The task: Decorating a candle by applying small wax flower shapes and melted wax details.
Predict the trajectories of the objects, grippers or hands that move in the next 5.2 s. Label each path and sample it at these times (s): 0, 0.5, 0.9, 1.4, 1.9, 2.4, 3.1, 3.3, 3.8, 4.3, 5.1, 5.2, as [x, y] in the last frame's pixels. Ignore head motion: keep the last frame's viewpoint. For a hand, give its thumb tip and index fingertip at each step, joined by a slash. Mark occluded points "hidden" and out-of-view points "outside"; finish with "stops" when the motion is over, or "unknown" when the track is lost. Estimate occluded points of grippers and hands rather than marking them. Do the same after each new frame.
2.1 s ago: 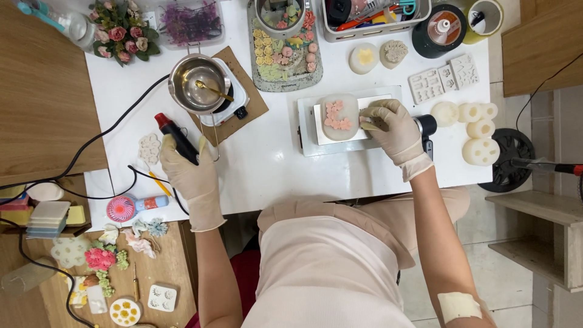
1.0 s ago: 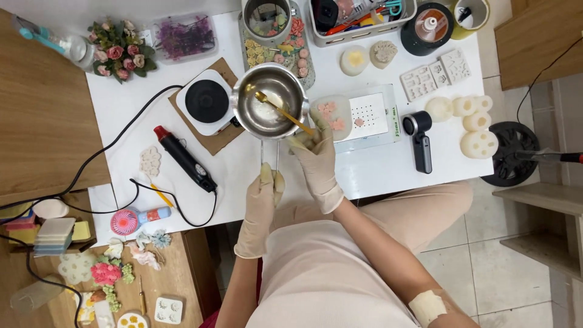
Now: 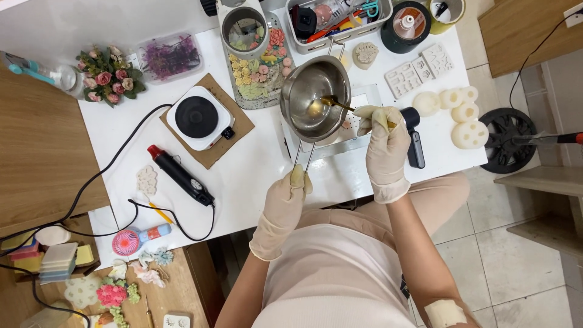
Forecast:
steel melting pot with wire handle: [315, 98] [314, 104] [314, 104] [282, 100] [265, 99] [271, 99] [276, 101] [256, 103] [206, 110] [187, 114] stops
gold spoon: [346, 108] [335, 115] [334, 116] [354, 115] [357, 120] [357, 119] [308, 112] [272, 116] [189, 130] stops
small pink wax flower: [346, 124] [346, 124] [346, 124] [346, 124] [346, 124] [346, 124] [346, 124] [346, 124] [346, 124] [346, 124] [333, 121] [330, 122]
left hand: [300, 170]/[304, 190] [300, 171]/[301, 190] [298, 171]/[301, 190] [275, 164]/[284, 183] [260, 161]/[274, 182] [264, 161]/[277, 182] [268, 162]/[282, 184] [254, 164]/[275, 185] [214, 165]/[241, 181] [199, 160]/[223, 170] [201, 170]/[184, 172] [249, 155]/[227, 147]
right hand: [374, 114]/[362, 115] [373, 110]/[353, 117] [373, 108]/[353, 118] [396, 111]/[378, 119] [394, 118]/[376, 126] [389, 118]/[372, 126] [345, 117]/[331, 118] [289, 140]/[282, 129] [312, 127]/[307, 113] [351, 128]/[357, 111] [339, 122]/[342, 116] [339, 123]/[340, 117]

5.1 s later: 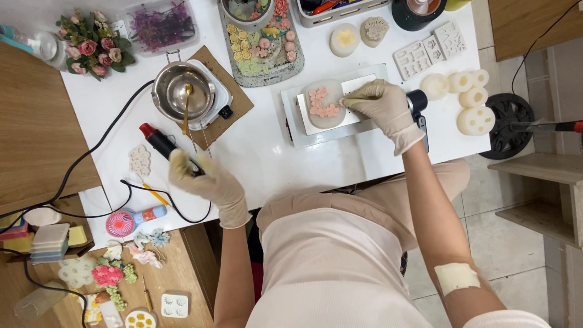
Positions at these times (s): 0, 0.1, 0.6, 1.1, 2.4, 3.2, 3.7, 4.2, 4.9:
left hand: [198, 154]/[180, 155] [249, 138]/[226, 129] [316, 131]/[293, 98] [316, 133]/[294, 98] [315, 133]/[295, 99] [322, 135]/[293, 100] [347, 126]/[298, 95] [330, 136]/[316, 77] [316, 123]/[336, 65]
right hand: [345, 105]/[347, 98] [345, 105]/[345, 99] [346, 106]/[345, 97] [343, 106]/[348, 94] [342, 108]/[342, 101] [363, 74]/[356, 61] [339, 84]/[330, 74] [357, 104]/[350, 90] [352, 124]/[366, 93]

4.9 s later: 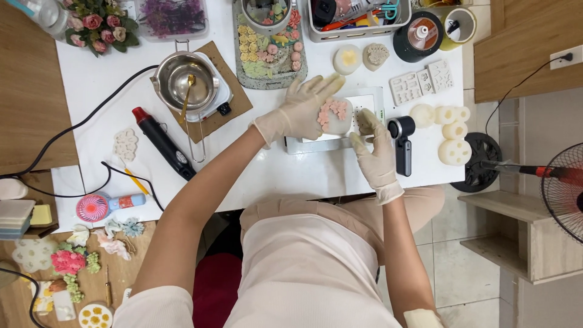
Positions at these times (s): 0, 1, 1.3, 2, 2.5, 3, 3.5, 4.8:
steel melting pot with wire handle: [186, 82] [186, 82] [186, 82] [189, 86] [250, 100] [295, 115] [300, 118] [287, 118]
gold spoon: [187, 97] [187, 97] [187, 97] [187, 97] [187, 97] [297, 138] [335, 118] [358, 136]
left hand: [315, 132]/[341, 81] [313, 141]/[308, 103] [277, 127]/[266, 101] [179, 129]/[214, 134] [231, 147]/[260, 166] [262, 162]/[290, 186] [292, 176]/[290, 183] [284, 172]/[284, 181]
right hand: [350, 138]/[366, 111] [322, 138]/[363, 103] [313, 133]/[363, 106] [296, 162]/[308, 139] [286, 160]/[291, 133] [285, 170]/[283, 147] [354, 131]/[348, 125] [393, 139]/[380, 140]

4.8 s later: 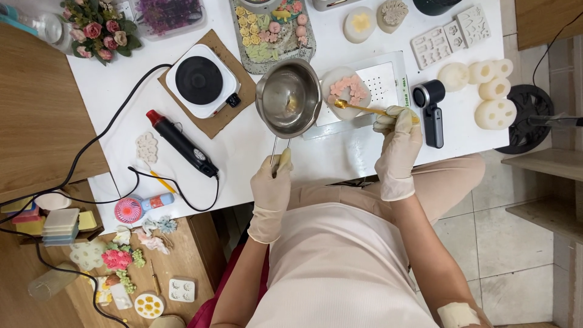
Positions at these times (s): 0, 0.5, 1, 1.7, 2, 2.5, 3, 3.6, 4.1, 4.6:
steel melting pot with wire handle: [289, 97] [288, 98] [284, 91] [287, 92] [287, 91] [278, 93] [236, 88] [170, 77] [164, 69] [159, 64]
gold spoon: [368, 109] [370, 109] [368, 109] [369, 111] [366, 109] [328, 97] [297, 87] [185, 78] stops
left hand: [289, 157]/[290, 166] [289, 155]/[288, 167] [286, 151]/[286, 159] [287, 150]/[289, 159] [287, 151]/[288, 157] [276, 144]/[286, 164] [243, 140]/[258, 158] [186, 118]/[208, 132] [192, 113]/[207, 120] [188, 108]/[203, 114]
right hand: [407, 111]/[392, 113] [405, 110]/[390, 112] [400, 109]/[386, 110] [396, 109]/[386, 112] [394, 108]/[384, 108] [353, 109]/[346, 111] [305, 108]/[301, 105] [254, 55]/[258, 47] [265, 28]/[272, 18] [264, 24]/[269, 16]

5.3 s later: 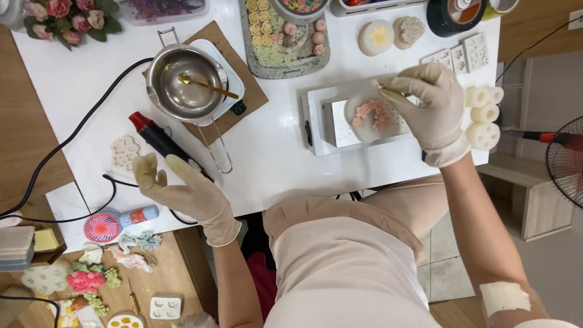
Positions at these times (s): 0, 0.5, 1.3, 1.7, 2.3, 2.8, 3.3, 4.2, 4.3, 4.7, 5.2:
steel melting pot with wire handle: [187, 83] [187, 83] [187, 83] [187, 83] [187, 83] [187, 83] [187, 83] [187, 83] [181, 83] [188, 91] [297, 112]
gold spoon: [208, 87] [208, 87] [208, 87] [208, 87] [208, 87] [208, 87] [208, 87] [208, 87] [208, 87] [208, 89] [345, 114]
small pink wax flower: [376, 85] [367, 126] [400, 119] [375, 134] [373, 135] [372, 133] [372, 133] hidden hidden hidden hidden
left hand: [173, 157]/[151, 157] [252, 162]/[230, 153] [278, 162]/[258, 149] [368, 152]/[350, 106] [369, 147]/[353, 103] [369, 151]/[353, 104] [367, 156]/[346, 109] [193, 143]/[232, 138] [194, 139]/[232, 137] [216, 152]/[231, 170] [303, 187]/[304, 206]
right hand: [380, 92]/[390, 84] [376, 135]/[374, 130] [399, 130]/[402, 119] [374, 139]/[381, 127] [374, 138]/[380, 128] [423, 135]/[428, 117] [415, 123]/[406, 108] [247, 128]/[267, 85] [226, 113]/[246, 73] [227, 97]/[226, 86] [392, 131]/[376, 126]

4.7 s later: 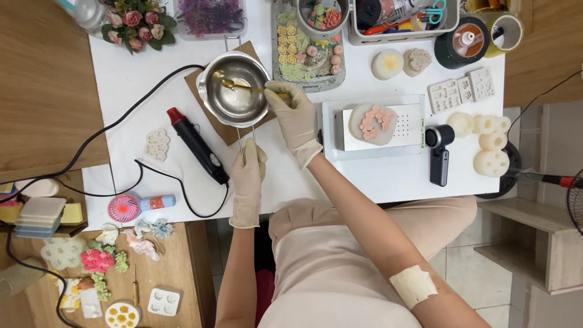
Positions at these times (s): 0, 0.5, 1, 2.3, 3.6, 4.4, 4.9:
steel melting pot with wire handle: [236, 88] [325, 111] [347, 122] [325, 119] [328, 123] [345, 124] [353, 125]
gold spoon: [252, 88] [367, 111] [399, 134] [422, 147] [422, 150] [416, 145] [382, 143]
left hand: [250, 142]/[260, 160] [322, 178]/[321, 197] [339, 195]/[333, 199] [321, 185]/[318, 192] [323, 187]/[319, 196] [335, 188]/[330, 197] [340, 187]/[332, 193]
right hand: [266, 95]/[267, 87] [405, 127]/[391, 122] [438, 144]/[423, 143] [466, 152]/[447, 152] [461, 151]/[444, 153] [465, 151]/[448, 153] [424, 142]/[407, 143]

